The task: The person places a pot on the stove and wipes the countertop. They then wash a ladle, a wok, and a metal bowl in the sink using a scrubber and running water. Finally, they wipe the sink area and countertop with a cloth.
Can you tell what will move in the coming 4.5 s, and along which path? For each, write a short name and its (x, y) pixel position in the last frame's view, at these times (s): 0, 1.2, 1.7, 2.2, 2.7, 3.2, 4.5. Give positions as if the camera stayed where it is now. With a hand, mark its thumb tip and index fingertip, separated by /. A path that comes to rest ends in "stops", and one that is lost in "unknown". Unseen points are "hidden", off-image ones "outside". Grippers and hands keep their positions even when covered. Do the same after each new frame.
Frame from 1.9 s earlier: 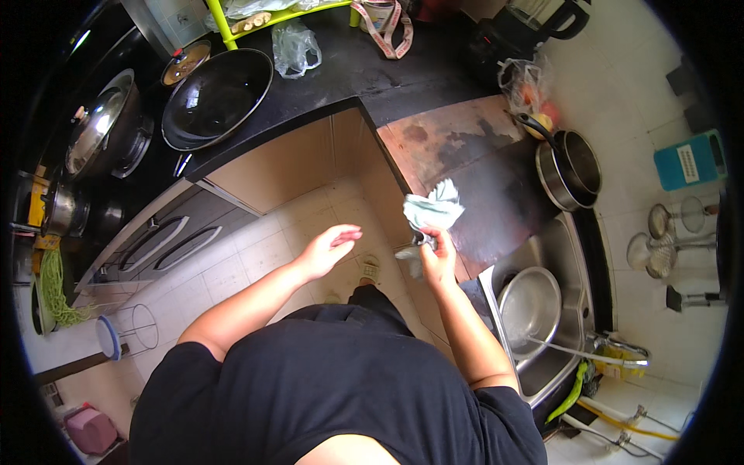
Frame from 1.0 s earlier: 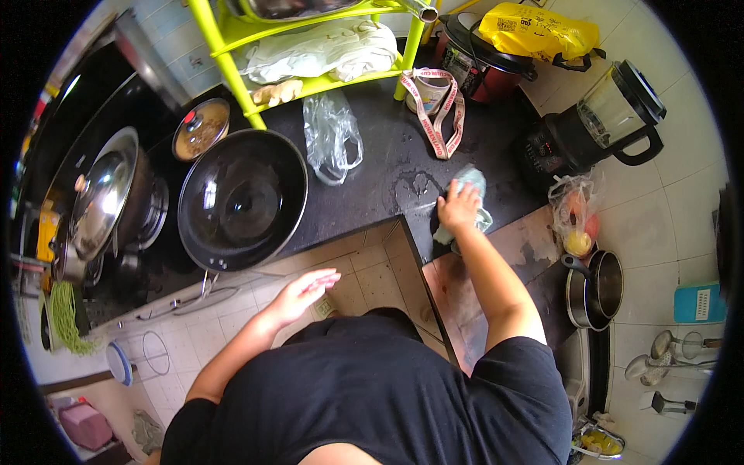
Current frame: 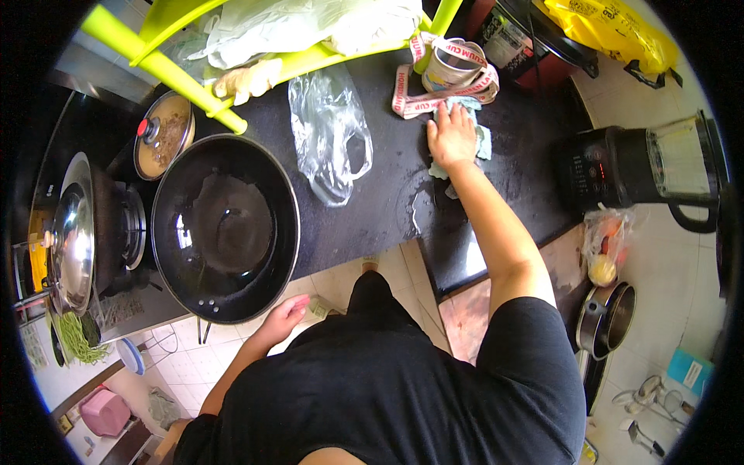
light blue cleaning cloth: (463, 135) (350, 211) (256, 343) (174, 284) (134, 301) (104, 318) (92, 321)
left hand: (303, 311)/(306, 297) (270, 334)/(272, 321) (250, 366)/(249, 355) (231, 390)/(230, 380) (193, 414)/(191, 407) (153, 401)/(156, 394) (110, 371)/(113, 364)
right hand: (430, 125)/(442, 105) (349, 232)/(339, 218) (239, 328)/(240, 323) (169, 297)/(166, 273) (138, 313)/(127, 301) (110, 331)/(103, 322) (98, 332)/(93, 325)

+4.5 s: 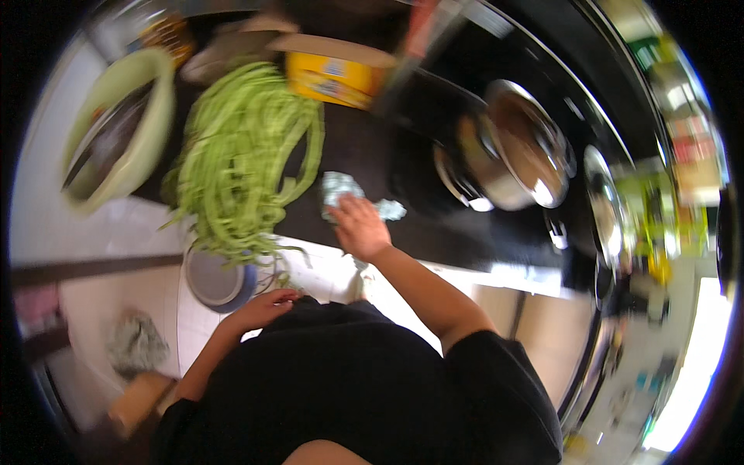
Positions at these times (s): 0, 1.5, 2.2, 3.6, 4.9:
light blue cleaning cloth: (351, 200) (494, 363) (519, 411) (587, 359) (590, 364)
stainless steel bowl: hidden (573, 408) (573, 408) (561, 400) (591, 402)
left hand: (290, 306)/(296, 293) (491, 367)/(496, 356) (522, 412)/(520, 407) (582, 362)/(587, 358) (582, 369)/(590, 367)
right hand: (346, 225)/(339, 205) (496, 379)/(497, 368) (517, 418)/(516, 411) (554, 419)/(549, 420) (588, 410)/(586, 414)

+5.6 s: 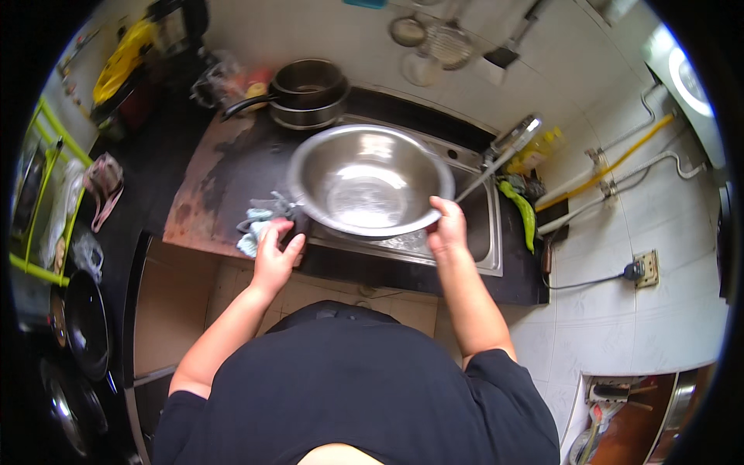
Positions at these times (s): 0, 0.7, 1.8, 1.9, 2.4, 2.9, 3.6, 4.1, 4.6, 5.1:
stainless steel bowl: (371, 181) (403, 189) (420, 183) (396, 184) (243, 206) (162, 198) (160, 147) (178, 146) (190, 178) (152, 174)
black wok: (86, 325) (86, 325) (86, 325) (86, 325) (86, 325) (86, 325) (88, 318) (113, 223) (136, 171) (142, 206)
left hand: (302, 240)/(290, 221) (342, 237)/(342, 233) (327, 323)/(323, 309) (305, 345)/(303, 330) (198, 421)/(200, 412) (123, 394)/(127, 389) (122, 374)/(127, 373) (120, 282)/(126, 285) (133, 223)/(141, 227) (129, 309)/(138, 306)
right hand: (433, 196)/(434, 196) (489, 168)/(483, 170) (414, 231)/(396, 229) (404, 233)/(385, 232) (318, 239)/(314, 230) (224, 217)/(224, 208) (218, 174)/(220, 167) (250, 199)/(252, 190) (269, 229)/(270, 217) (208, 196)/(213, 187)

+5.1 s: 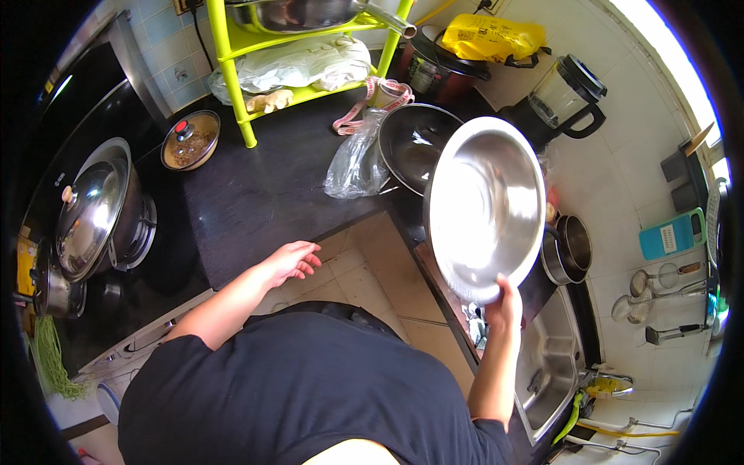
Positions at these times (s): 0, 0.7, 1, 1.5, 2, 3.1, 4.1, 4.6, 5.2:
light blue cleaning cloth: (475, 325) (481, 323) (483, 322) (487, 321) (475, 264) (266, 168) (287, 209) (190, 268) (132, 301)
stainless steel bowl: (485, 209) (439, 153) (436, 150) (436, 150) (436, 150) (436, 150) (436, 150) hidden hidden
left hand: (312, 245)/(319, 250) (240, 283)/(249, 280) (247, 287)/(254, 283) (302, 265)/(309, 262) (326, 271)/(330, 269) (207, 314)/(215, 303) (215, 335)/(221, 325) (196, 388)/(199, 376) outside
right hand: (499, 277)/(497, 266) (479, 183)/(490, 202) (465, 217)/(466, 217) (486, 326)/(502, 311) (458, 270)/(467, 258) (261, 195)/(259, 178) (290, 236)/(279, 220) (208, 293)/(193, 285) (139, 316)/(134, 306)

